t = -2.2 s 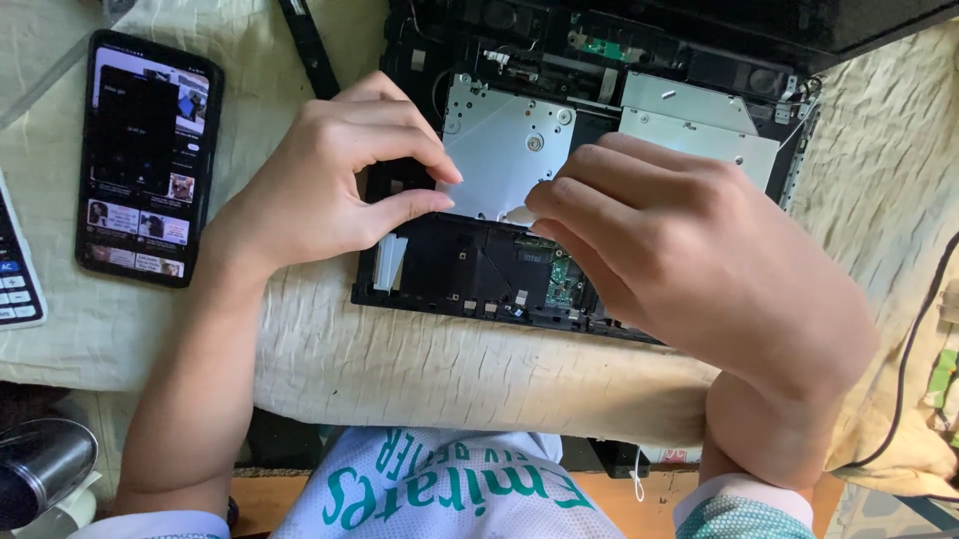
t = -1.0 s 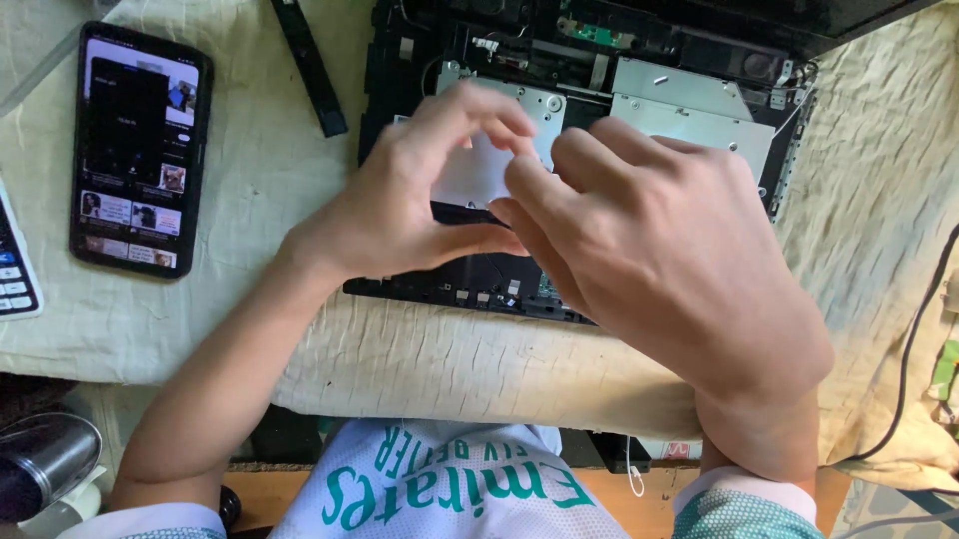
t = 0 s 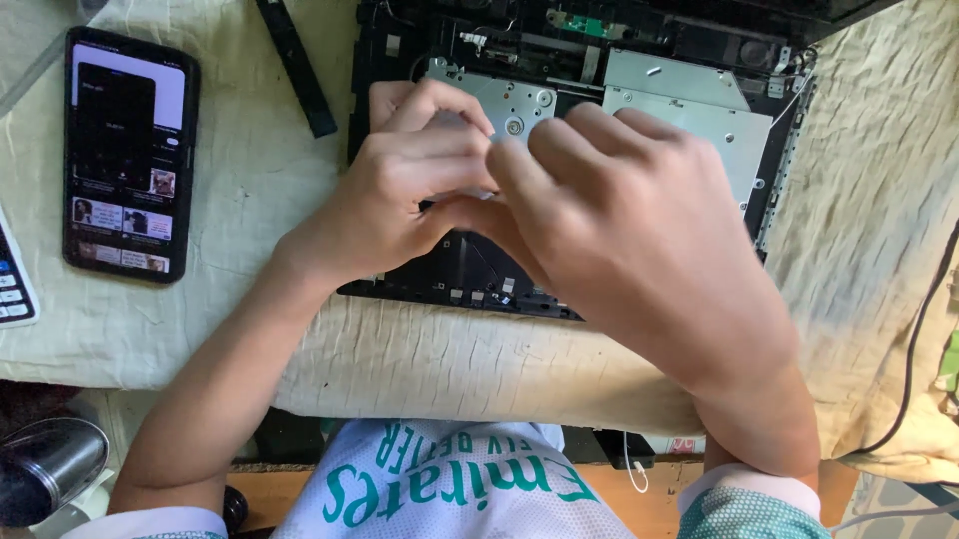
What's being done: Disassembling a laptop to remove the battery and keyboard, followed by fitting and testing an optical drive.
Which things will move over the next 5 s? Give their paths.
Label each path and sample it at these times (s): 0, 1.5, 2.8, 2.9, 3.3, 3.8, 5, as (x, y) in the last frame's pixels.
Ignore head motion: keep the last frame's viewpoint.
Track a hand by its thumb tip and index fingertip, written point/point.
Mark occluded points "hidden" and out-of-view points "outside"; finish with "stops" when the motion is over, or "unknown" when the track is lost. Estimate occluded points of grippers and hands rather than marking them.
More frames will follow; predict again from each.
white precision screwdriver: hidden (499, 160) (601, 126) (602, 126) (602, 130) (605, 139) (527, 195)
left hand: (498, 189)/(497, 200) (505, 199)/(490, 212) (457, 183)/(470, 145) (441, 163)/(477, 153) (433, 165)/(476, 168) (452, 191)/(477, 181) (447, 215)/(467, 190)
right hand: (444, 202)/(536, 202) (462, 225)/(506, 199) (539, 60)/(554, 94) (539, 58)/(551, 96) (542, 61)/(553, 107) (532, 72)/(574, 131) (491, 184)/(537, 152)

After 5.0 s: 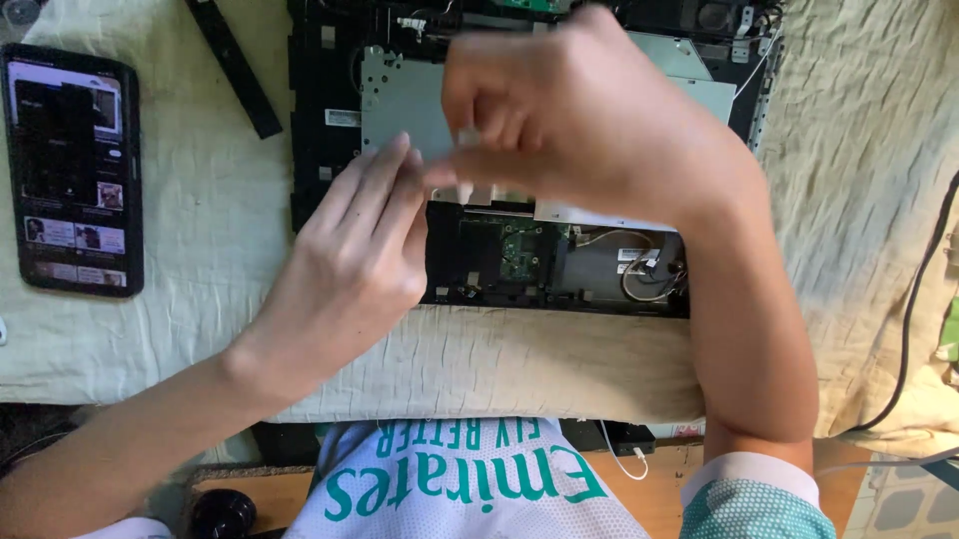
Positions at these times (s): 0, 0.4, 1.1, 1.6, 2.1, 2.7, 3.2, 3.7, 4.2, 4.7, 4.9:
white precision screwdriver: (468, 180) (461, 168) (441, 183) (429, 188) (426, 189) hidden hidden hidden hidden hidden hidden
left hand: (400, 207)/(418, 180) (402, 189)/(418, 176) (414, 179)/(424, 165) (385, 190)/(423, 179) (433, 223)/(442, 169) (440, 199)/(444, 200) (434, 195)/(423, 203) (429, 230)/(447, 215) (415, 191)/(428, 206) (431, 221)/(430, 201) (422, 206)/(426, 204)
right hand: (430, 171)/(472, 133) (420, 189)/(463, 158) (404, 179)/(464, 174) (470, 188)/(488, 237) (476, 192)/(483, 239) (487, 214)/(438, 209) (385, 190)/(479, 242) (459, 231)/(442, 251) (420, 208)/(422, 211) (450, 201)/(454, 236) (436, 197)/(438, 207)

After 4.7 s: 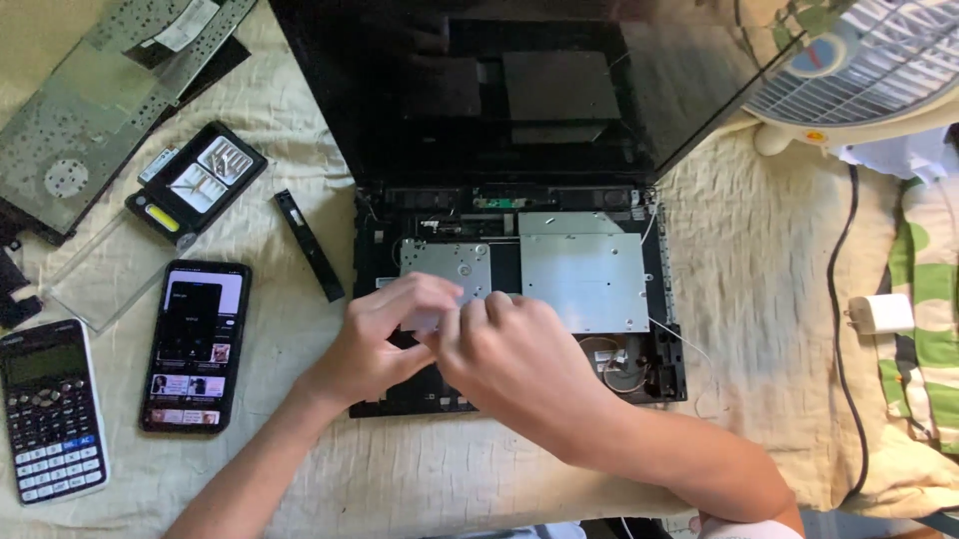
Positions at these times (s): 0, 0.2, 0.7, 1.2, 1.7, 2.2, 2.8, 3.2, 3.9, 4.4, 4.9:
white precision screwdriver: hidden hidden hidden (449, 337) (449, 336) (448, 337) (452, 340) (455, 336) (456, 335) (548, 251) (667, 219)
left hand: (459, 333)/(458, 320) (453, 325)/(455, 324) (469, 359)/(479, 324) (467, 351)/(478, 334) (467, 350)/(477, 331) (469, 357)/(482, 334) (471, 348)/(481, 340) (472, 346)/(491, 328) (470, 350)/(489, 323) (548, 276)/(546, 250) (540, 354)/(527, 219)
right hand: (471, 320)/(475, 342) (462, 318)/(464, 323) (466, 338)/(465, 336) (527, 395)/(511, 442) (532, 422)/(511, 458) (499, 396)/(511, 424) (470, 413)/(485, 407) (499, 395)/(528, 391) (549, 324)/(586, 313) (524, 288)/(535, 265) (648, 219)/(660, 220)

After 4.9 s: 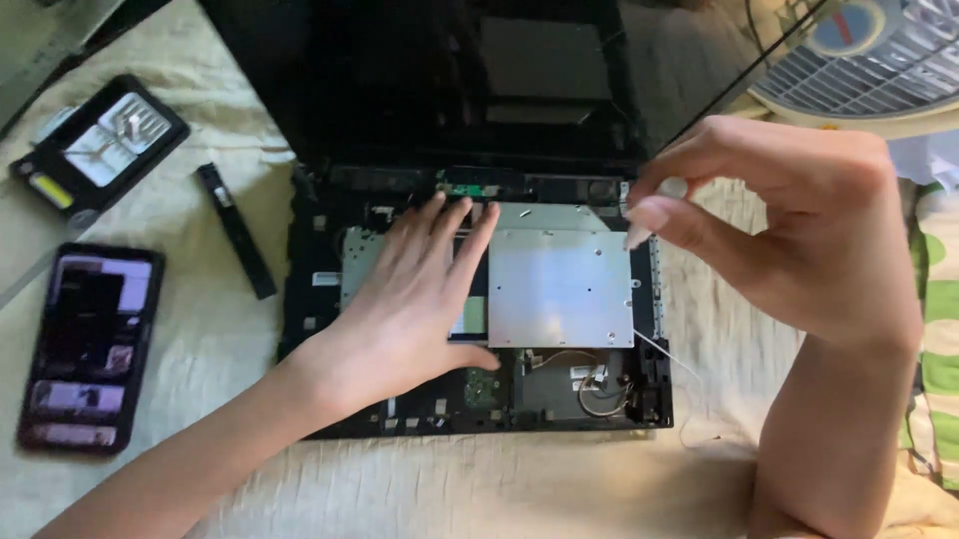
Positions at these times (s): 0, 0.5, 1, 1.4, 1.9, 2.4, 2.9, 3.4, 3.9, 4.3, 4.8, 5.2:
white precision screwdriver: (655, 211) (577, 191) (612, 237) (619, 247) (632, 265) (618, 275) (622, 264) (603, 273) hidden hidden hidden hidden
silver optical drive with extended tray: (493, 279) (466, 242) (468, 259) (463, 258) stops
left hand: (503, 365)/(492, 208) (463, 335)/(459, 192) (453, 336)/(476, 206) (471, 318)/(468, 194) (505, 299)/(471, 182) (496, 296)/(477, 197) (495, 294)/(477, 196) (495, 293)/(476, 195) (499, 296)/(455, 180) (497, 293)/(458, 182) (476, 264)/(458, 185) (476, 265)/(458, 186)
right hand: (631, 211)/(646, 213) (570, 201)/(588, 192) (610, 245)/(617, 243) (615, 250)/(619, 251) (627, 289)/(645, 287) (659, 279)/(679, 307) (675, 265)/(634, 261) (626, 262)/(636, 271) (612, 250)/(630, 263) (599, 286)/(618, 281) (610, 283)/(651, 304) (608, 284)/(654, 304)

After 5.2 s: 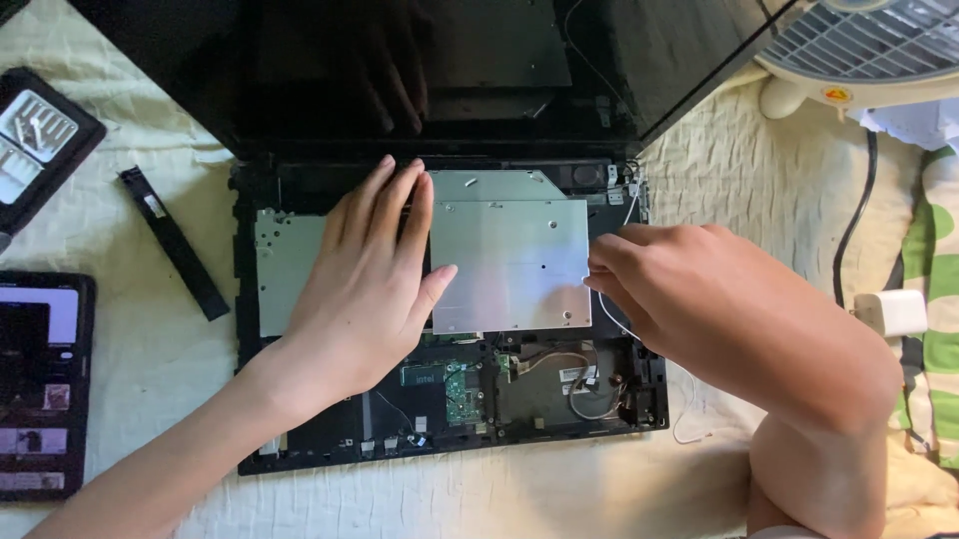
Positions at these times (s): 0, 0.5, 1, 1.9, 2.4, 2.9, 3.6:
right hand: (601, 283)/(652, 306) (604, 266)/(664, 301) (648, 286)/(630, 302) (604, 267)/(665, 311) (600, 266)/(640, 287) (658, 282)/(609, 268) (613, 290)/(599, 278)

